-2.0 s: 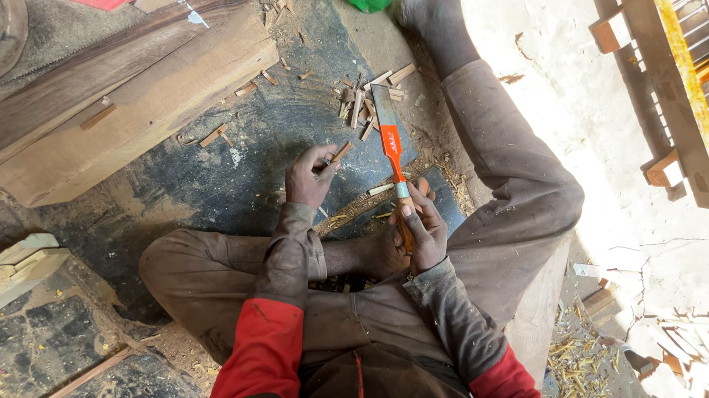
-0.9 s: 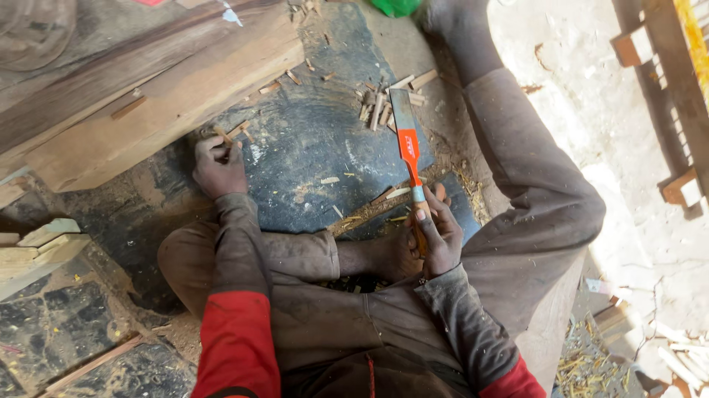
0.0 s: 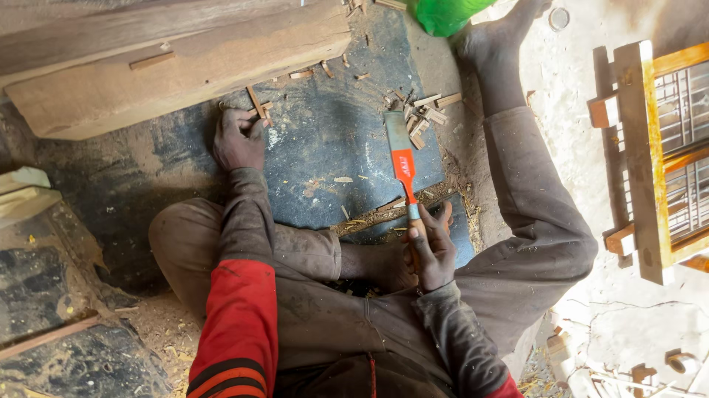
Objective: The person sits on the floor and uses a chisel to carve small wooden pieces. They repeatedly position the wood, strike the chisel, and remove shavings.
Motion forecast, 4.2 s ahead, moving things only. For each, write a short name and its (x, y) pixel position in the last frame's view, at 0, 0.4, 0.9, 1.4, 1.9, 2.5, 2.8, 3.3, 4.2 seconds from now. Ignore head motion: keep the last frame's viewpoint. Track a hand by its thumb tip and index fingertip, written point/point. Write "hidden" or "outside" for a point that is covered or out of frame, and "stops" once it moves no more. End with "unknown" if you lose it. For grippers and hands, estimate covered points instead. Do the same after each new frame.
orange chisel with wooden handle: (407, 186) (310, 179) (312, 169) (321, 166) (324, 171) (307, 178) (307, 173) (306, 165) (293, 142)
thin reddish-brown wooden peg: (256, 103) (258, 103) (260, 104) (260, 103) (261, 106) (260, 108) (260, 105) (259, 94) (255, 87)
short flat wooden strip: (259, 109) (256, 111) (249, 113) (249, 112) (250, 114) (249, 119) (249, 116) (249, 105) (244, 103)
right hand: (415, 231)/(421, 207) (330, 217)/(333, 192) (323, 202)/(328, 180) (334, 198)/(338, 176) (335, 204)/(342, 181) (325, 212)/(330, 188) (323, 208)/(329, 186) (321, 200)/(325, 178) (313, 181)/(315, 162)

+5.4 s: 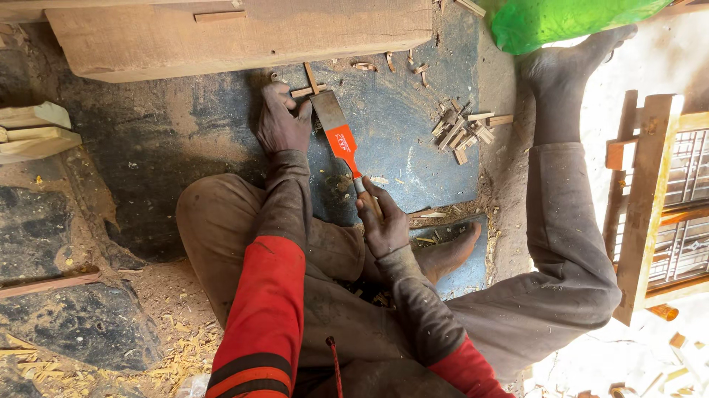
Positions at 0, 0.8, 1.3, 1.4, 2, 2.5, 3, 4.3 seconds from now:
orange chisel with wooden handle: (351, 164) (383, 168) (381, 170) (381, 169) (361, 169) (346, 169) (342, 170) (324, 138)
thin reddish-brown wooden peg: (311, 78) (310, 82) (302, 81) (301, 80) (300, 86) (298, 83) (299, 84) hidden
left hand: (310, 104)/(283, 88) (313, 99)/(307, 94) (307, 105)/(306, 101) (307, 106)/(307, 102) (309, 104)/(286, 99) (301, 107)/(280, 95) stops
right hand: (360, 202)/(367, 181) (394, 205)/(389, 181) (390, 207)/(389, 183) (389, 205)/(389, 183) (372, 211)/(375, 187) (358, 209)/(362, 185) (355, 209)/(358, 185) (331, 176)/(333, 153)

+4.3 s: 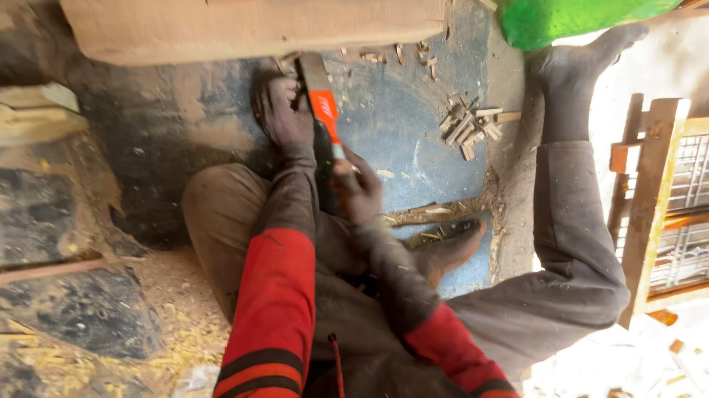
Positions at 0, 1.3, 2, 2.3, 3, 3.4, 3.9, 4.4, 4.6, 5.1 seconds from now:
orange chisel with wooden handle: (332, 130) (352, 160) (347, 149) (333, 136) (374, 168) (375, 165) (362, 162) (351, 160) (349, 159) (341, 153)
left hand: (305, 97)/(290, 86) (313, 100)/(297, 87) (312, 97)/(296, 87) (307, 98)/(296, 86) (309, 100)/(302, 93) (310, 100)/(307, 96) (312, 98)/(297, 85) (308, 99)/(294, 82) stops
right hand: (338, 168)/(340, 145) (364, 199)/(367, 178) (356, 191)/(363, 169) (339, 167)/(346, 145) (387, 202)/(383, 181) (386, 205)/(384, 180) (373, 202)/(373, 180) (361, 198)/(365, 176) (360, 198)/(364, 176) (351, 190)/(356, 168)

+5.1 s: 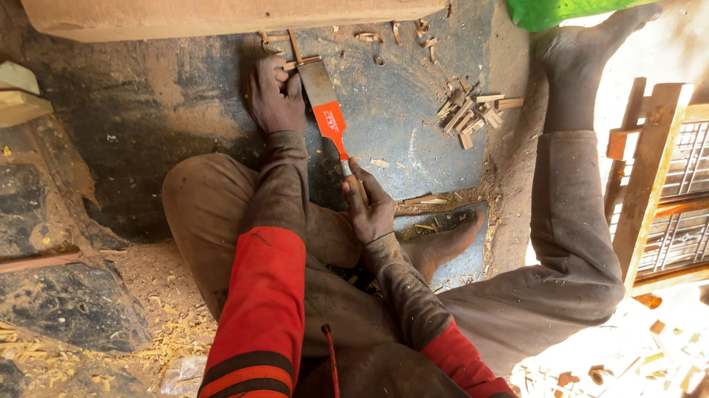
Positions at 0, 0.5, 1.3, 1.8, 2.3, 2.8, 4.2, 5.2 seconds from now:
orange chisel with wooden handle: (338, 142) (353, 133) (335, 135) (335, 122) (392, 183) (408, 194) (489, 201) (481, 196)
thin reddish-brown wooden peg: (296, 49) (296, 59) (296, 44) (298, 57) (299, 72) (264, 20) outside outside
short flat wooden strip: (301, 63) (298, 69) (288, 63) (293, 66) (298, 69) (298, 69) (313, 68) (361, 58)
left hand: (297, 77)/(281, 60) (298, 73)/(276, 60) (296, 78)/(277, 60) (296, 75)/(274, 59) (283, 78)/(275, 69) (231, 20)/(222, 5) (318, 107)/(315, 82) (347, 64)/(344, 59)
right hand: (348, 181)/(354, 158) (366, 173)/(365, 150) (344, 178)/(349, 154) (350, 164)/(347, 142) (405, 224)/(401, 199) (419, 234)/(414, 207) (482, 245)/(484, 220) (477, 240)/(475, 216)

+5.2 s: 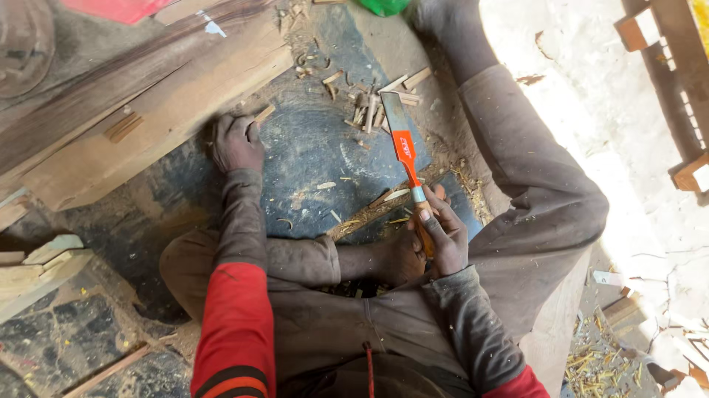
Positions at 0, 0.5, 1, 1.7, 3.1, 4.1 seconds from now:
orange chisel with wooden handle: (411, 170) (408, 173) (419, 169) (422, 165) (408, 170) (309, 163)
thin pale wooden peg: (369, 113) (369, 113) (369, 113) (352, 110) (256, 110) (250, 106)
left hand: (256, 125)/(252, 123) (259, 129)/(253, 122) (283, 122)/(274, 123) (337, 130)/(331, 131) (276, 132)/(251, 117) (279, 131)/(252, 122)
right hand: (424, 214)/(421, 190) (419, 212)/(419, 188) (426, 208)/(427, 183) (431, 207)/(432, 182) (416, 213)/(422, 190) (323, 195)/(330, 173)

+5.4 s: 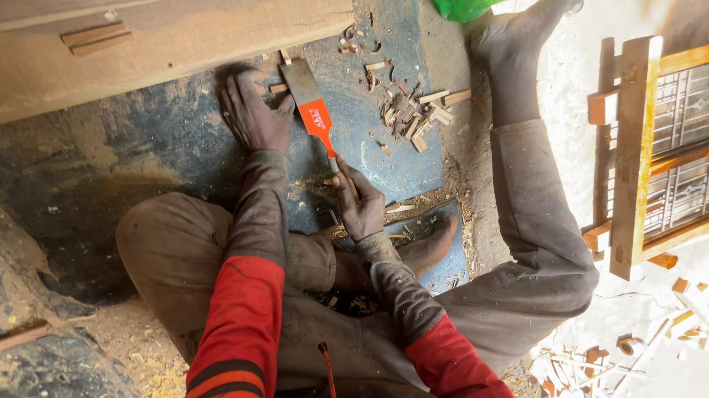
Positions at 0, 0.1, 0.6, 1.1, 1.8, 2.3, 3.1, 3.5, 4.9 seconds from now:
orange chisel with wooden handle: (326, 139) (328, 131) (322, 147) (318, 134) (381, 163) (374, 162) (350, 165) (340, 167) (336, 159)
short flat wooden strip: (280, 88) (282, 78) (279, 103) (277, 94) (295, 93) (298, 94) (293, 92) (289, 93) (280, 92)
thin pale wooden peg: (287, 60) (288, 46) (284, 71) (286, 71) (288, 72) (287, 73) (290, 77) (291, 75) (294, 72)
left hand: (289, 94)/(259, 74) (288, 92)/(258, 74) (286, 106)/(256, 89) (294, 107)/(259, 91) (287, 101)/(283, 98) (298, 97)/(293, 92) (300, 102)/(282, 80) (294, 105)/(274, 75) (294, 103)/(273, 78)
right hand: (336, 178)/(341, 157) (337, 174)/(342, 155) (335, 187)/(338, 167) (335, 173)/(334, 153) (391, 205)/(394, 184) (385, 203)/(386, 182) (365, 207)/(365, 186) (356, 206)/(357, 184) (345, 192)/(347, 168)

